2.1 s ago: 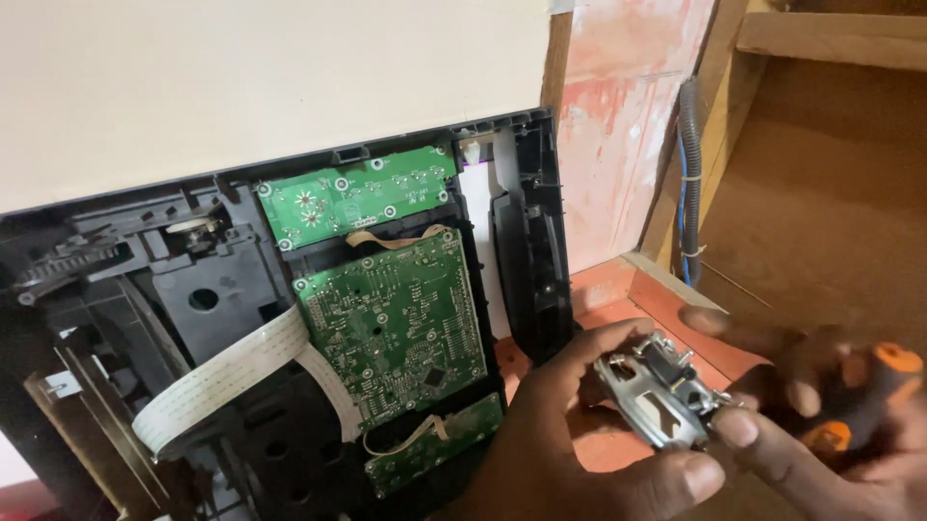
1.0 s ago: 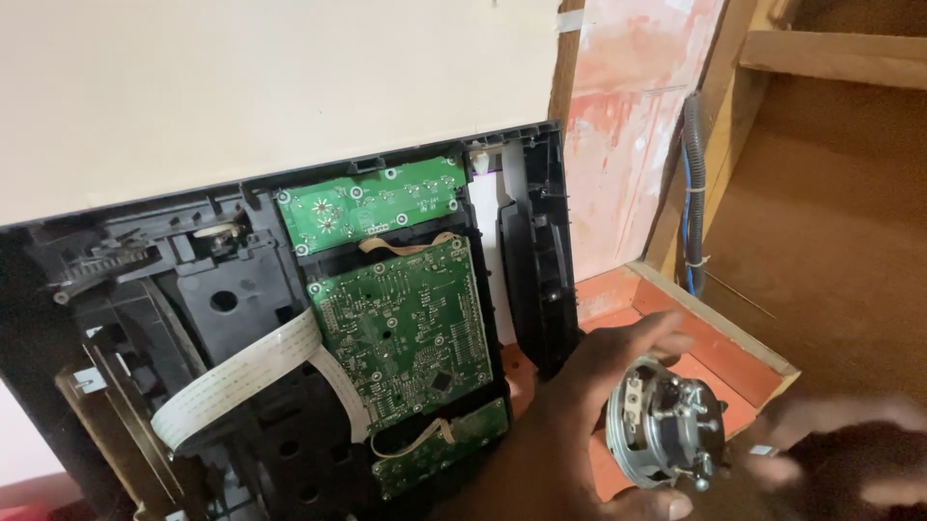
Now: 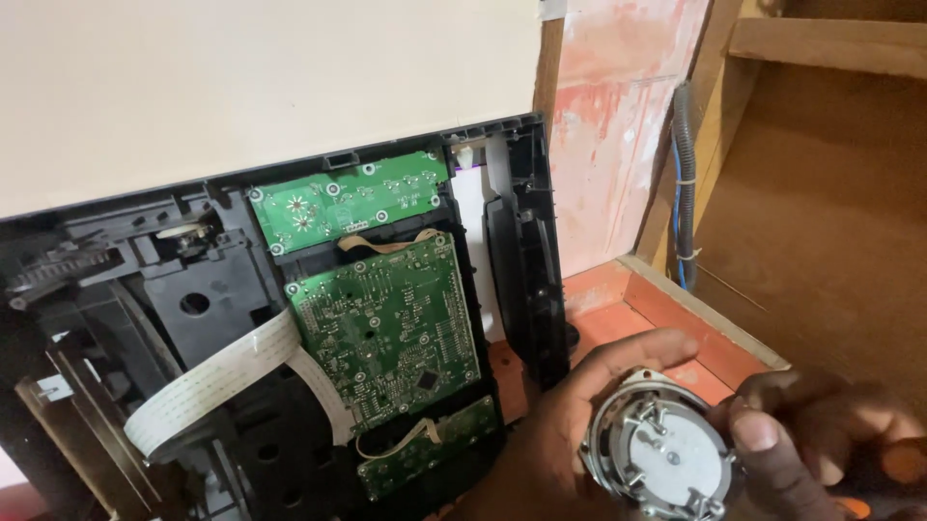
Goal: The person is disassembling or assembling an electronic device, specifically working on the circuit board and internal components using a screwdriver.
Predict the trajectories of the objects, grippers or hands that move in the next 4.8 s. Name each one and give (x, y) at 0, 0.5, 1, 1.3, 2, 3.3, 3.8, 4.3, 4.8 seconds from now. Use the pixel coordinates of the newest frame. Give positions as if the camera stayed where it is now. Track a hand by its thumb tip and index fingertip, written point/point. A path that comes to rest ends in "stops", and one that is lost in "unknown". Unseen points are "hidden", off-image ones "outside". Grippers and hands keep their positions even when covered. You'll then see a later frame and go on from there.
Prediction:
small round metal speaker: (659, 453) (666, 462) (670, 457) (670, 450) (698, 471) (677, 392) (653, 381) (652, 388) (609, 384)
orange and black screwdriver: (886, 478) (863, 438) (829, 399) (812, 393) (781, 350) (777, 325) (738, 317) (674, 295) (679, 291)
left hand: (666, 498)/(690, 347) (665, 510)/(703, 385) (666, 507)/(696, 393) (690, 505)/(682, 390) (691, 471)/(707, 420) (661, 401)/(661, 391) (633, 379)/(630, 381) (628, 380)/(642, 330) (610, 340)/(627, 331)
right hand: (748, 423)/(813, 476) (724, 400)/(797, 456) (704, 373)/(764, 426) (703, 347)/(748, 404) (695, 345)/(724, 373) (690, 319)/(753, 370) (668, 318)/(713, 351) (645, 313)/(663, 328) (650, 293)/(665, 310)

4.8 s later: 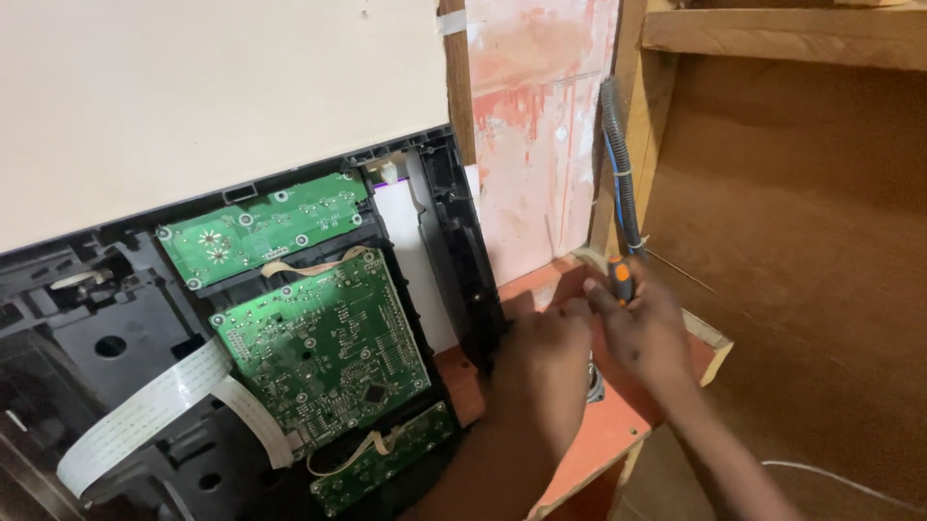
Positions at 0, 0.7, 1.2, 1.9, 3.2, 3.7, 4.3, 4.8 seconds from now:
orange and black screwdriver: (621, 279) (605, 291) (517, 315) (511, 327) (485, 258) (478, 256) (462, 221) (440, 217)
small metal screw: hidden hidden (380, 260) (383, 277) (383, 212) (379, 213) (368, 216) (350, 220)
left hand: (560, 332)/(576, 322) (512, 331)/(520, 337) (346, 294)/(332, 294) (323, 275)/(325, 280) (374, 301)/(365, 279) (372, 301)/(365, 283) (351, 317)/(342, 258) (365, 330)/(347, 256)
right hand: (595, 283)/(610, 298) (533, 286)/(536, 296) (553, 346)/(562, 321) (521, 352)/(525, 325) (496, 268)/(514, 247) (490, 264)/(501, 248) (477, 243)/(494, 187) (468, 211)/(495, 192)

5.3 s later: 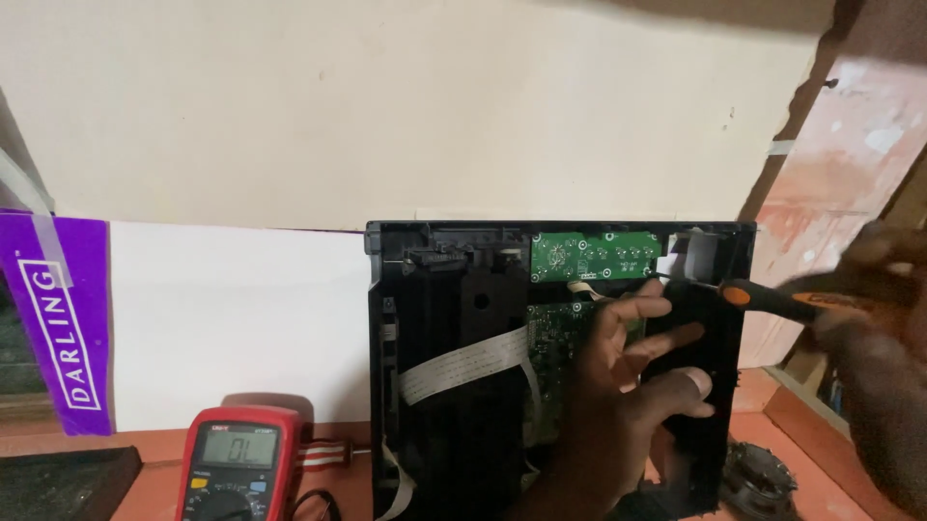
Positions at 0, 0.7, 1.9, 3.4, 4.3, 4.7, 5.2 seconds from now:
orange and black screwdriver: (759, 298) (762, 296) (746, 295) (767, 287) (835, 437) (815, 434) (809, 416)
left hand: (698, 374)/(672, 315) (686, 362)/(666, 316) (687, 361)/(675, 320) (750, 390)/(731, 337) (817, 472)/(792, 452) (808, 485)/(790, 468) (779, 436)/(781, 423)
right hand: (823, 299)/(829, 277) (843, 305)/(847, 274) (829, 267)/(830, 250) (834, 273)/(866, 259) (790, 442)/(800, 466) (784, 439)/(787, 458) (791, 429)/(767, 434)

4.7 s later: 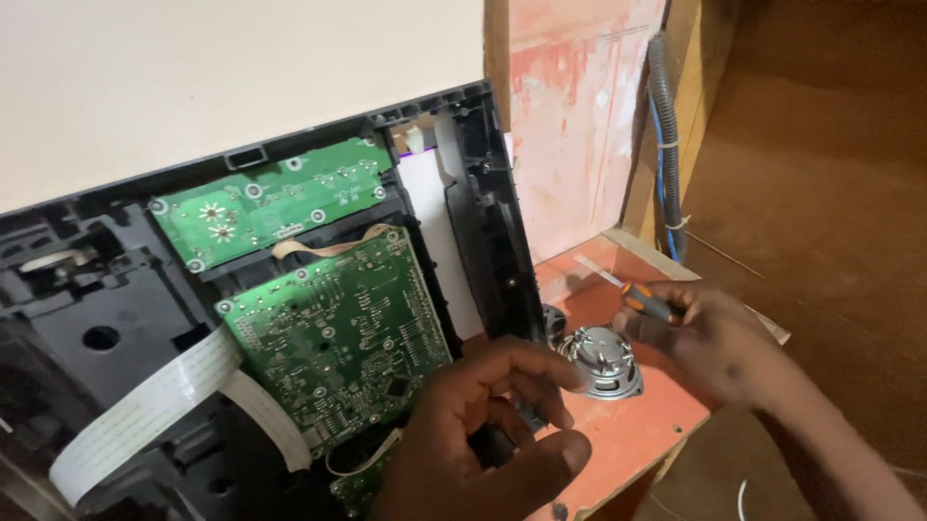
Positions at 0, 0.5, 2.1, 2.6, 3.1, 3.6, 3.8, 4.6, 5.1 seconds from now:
orange and black screwdriver: (646, 302) (590, 323) (638, 267) (615, 241) (581, 202) (489, 165) (487, 162) (409, 141) (358, 150)
small metal screw: hidden (558, 358) (402, 314) (440, 335) (423, 187) (334, 161) (342, 161) (296, 170) (229, 190)
left hand: (577, 428)/(587, 386) (532, 384)/(536, 363) (395, 320)/(391, 302) (438, 337)/(438, 316) (368, 303)/(344, 276) (352, 300)/(338, 281) (360, 303)/(344, 279) (363, 304)/(346, 280) (374, 307)/(343, 289)
right hand: (619, 319)/(628, 335) (574, 345)/(556, 357) (653, 275)/(602, 276) unknown

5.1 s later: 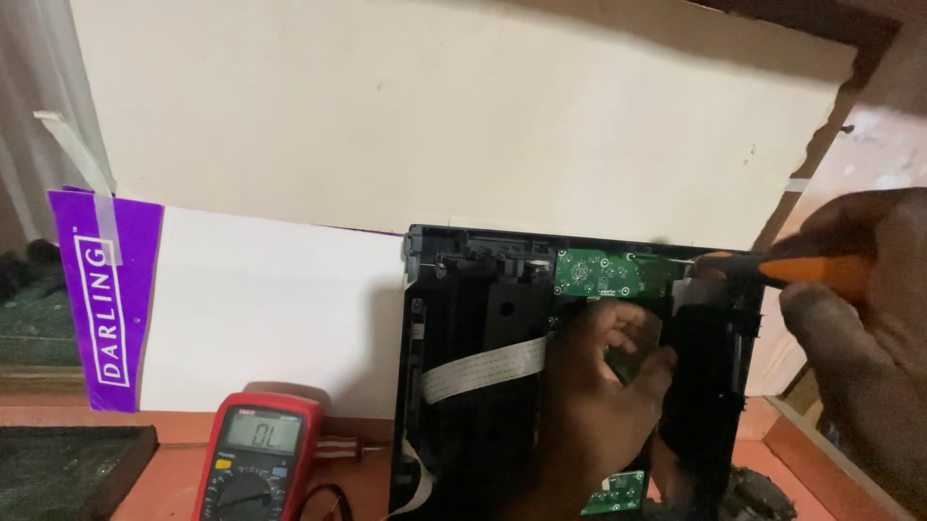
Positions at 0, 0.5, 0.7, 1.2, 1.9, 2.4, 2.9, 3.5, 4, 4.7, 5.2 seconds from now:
orange and black screwdriver: (739, 268) (731, 264) (730, 262) (725, 264) (710, 256) (716, 255) (723, 254) (716, 261) (728, 262) stops
left hand: (662, 354)/(656, 334) (660, 356)/(652, 334) (666, 358)/(636, 304) (664, 360)/(640, 312) (656, 359)/(641, 317) (657, 357)/(637, 307) stops
right hand: (802, 288)/(797, 233) (808, 220)/(782, 253) (777, 250)/(827, 247) (769, 229)/(802, 221) (738, 230)/(784, 182) (750, 222)/(807, 198) (788, 253)/(818, 218) (761, 217)/(813, 207) (810, 234)/(820, 216) (793, 210)/(810, 228) (780, 258)/(845, 220)

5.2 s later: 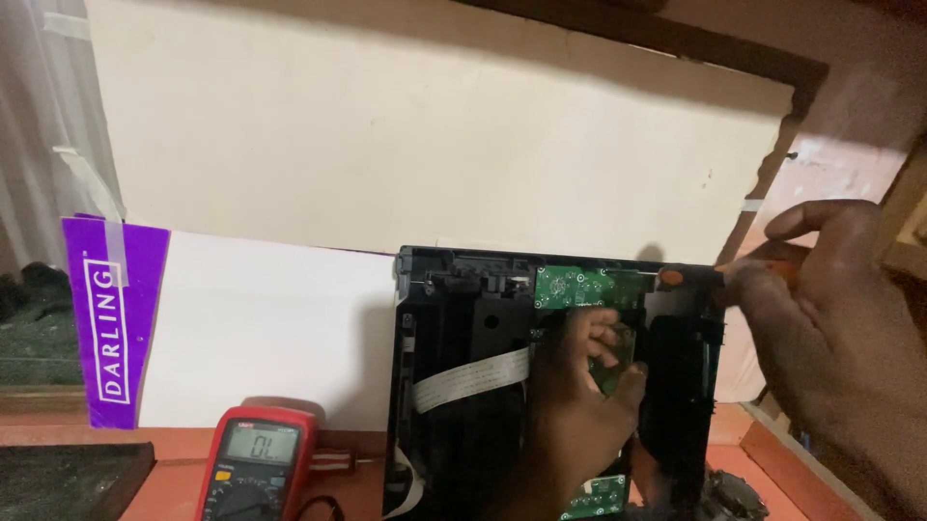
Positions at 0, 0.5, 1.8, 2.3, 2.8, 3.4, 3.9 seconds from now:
orange and black screwdriver: (692, 278) (691, 277) (788, 474) (774, 471) (761, 478) (761, 488) hidden
left hand: (636, 365)/(618, 318) (638, 365)/(618, 321) outside/(573, 490) outside/(570, 490) outside/(577, 484) outside outside
right hand: (735, 270)/(789, 236) (733, 264)/(777, 252) (787, 494)/outside (774, 480)/(788, 507) (784, 489)/(787, 502) (770, 472)/(786, 506) (776, 498)/(788, 497)

